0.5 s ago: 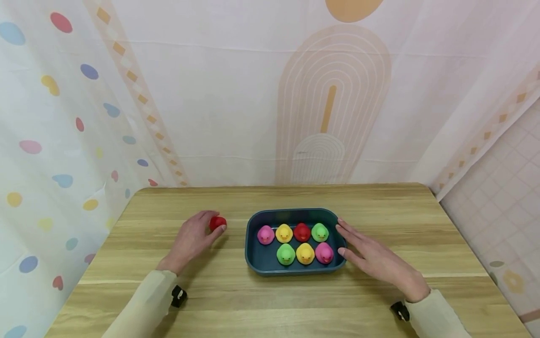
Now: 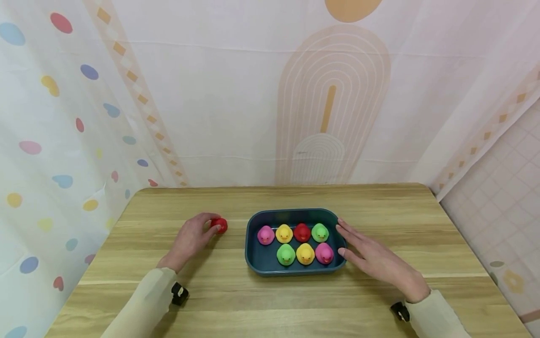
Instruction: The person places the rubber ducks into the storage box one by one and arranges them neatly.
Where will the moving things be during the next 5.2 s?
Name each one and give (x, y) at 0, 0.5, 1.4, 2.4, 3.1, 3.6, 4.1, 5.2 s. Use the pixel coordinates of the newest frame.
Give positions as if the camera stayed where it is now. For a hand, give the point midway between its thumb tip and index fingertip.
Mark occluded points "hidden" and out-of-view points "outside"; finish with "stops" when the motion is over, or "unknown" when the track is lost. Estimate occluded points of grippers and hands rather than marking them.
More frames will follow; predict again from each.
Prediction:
red rubber duck: (219, 225) (222, 228) (227, 229) (237, 232) (252, 238) (260, 244) (264, 249) (267, 254)
left hand: (208, 222) (209, 223) (215, 226) (224, 230) (240, 239) (248, 245) (252, 248) (257, 254)

